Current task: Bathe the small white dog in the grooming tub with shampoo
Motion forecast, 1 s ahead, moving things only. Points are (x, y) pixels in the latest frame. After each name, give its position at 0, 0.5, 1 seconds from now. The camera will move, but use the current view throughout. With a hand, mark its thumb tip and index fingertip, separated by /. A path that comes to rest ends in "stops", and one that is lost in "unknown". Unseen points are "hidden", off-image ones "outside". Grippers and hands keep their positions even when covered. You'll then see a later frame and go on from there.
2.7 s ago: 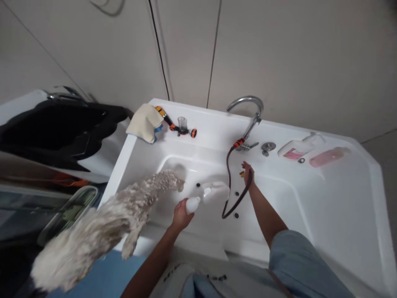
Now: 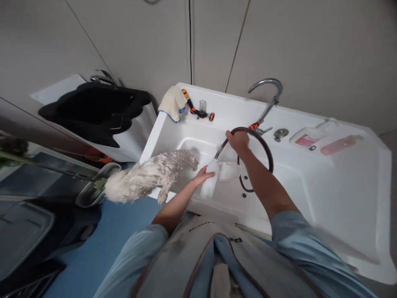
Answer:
white plastic bottle: (210, 180) (205, 179) (189, 171)
dark rubber water hose: (268, 151) (258, 151) (230, 154)
left hand: (218, 174)/(216, 170) (212, 175)/(209, 168) (197, 174)/(189, 168)
right hand: (221, 139)/(224, 144) (214, 145)/(215, 151) (193, 149)/(195, 153)

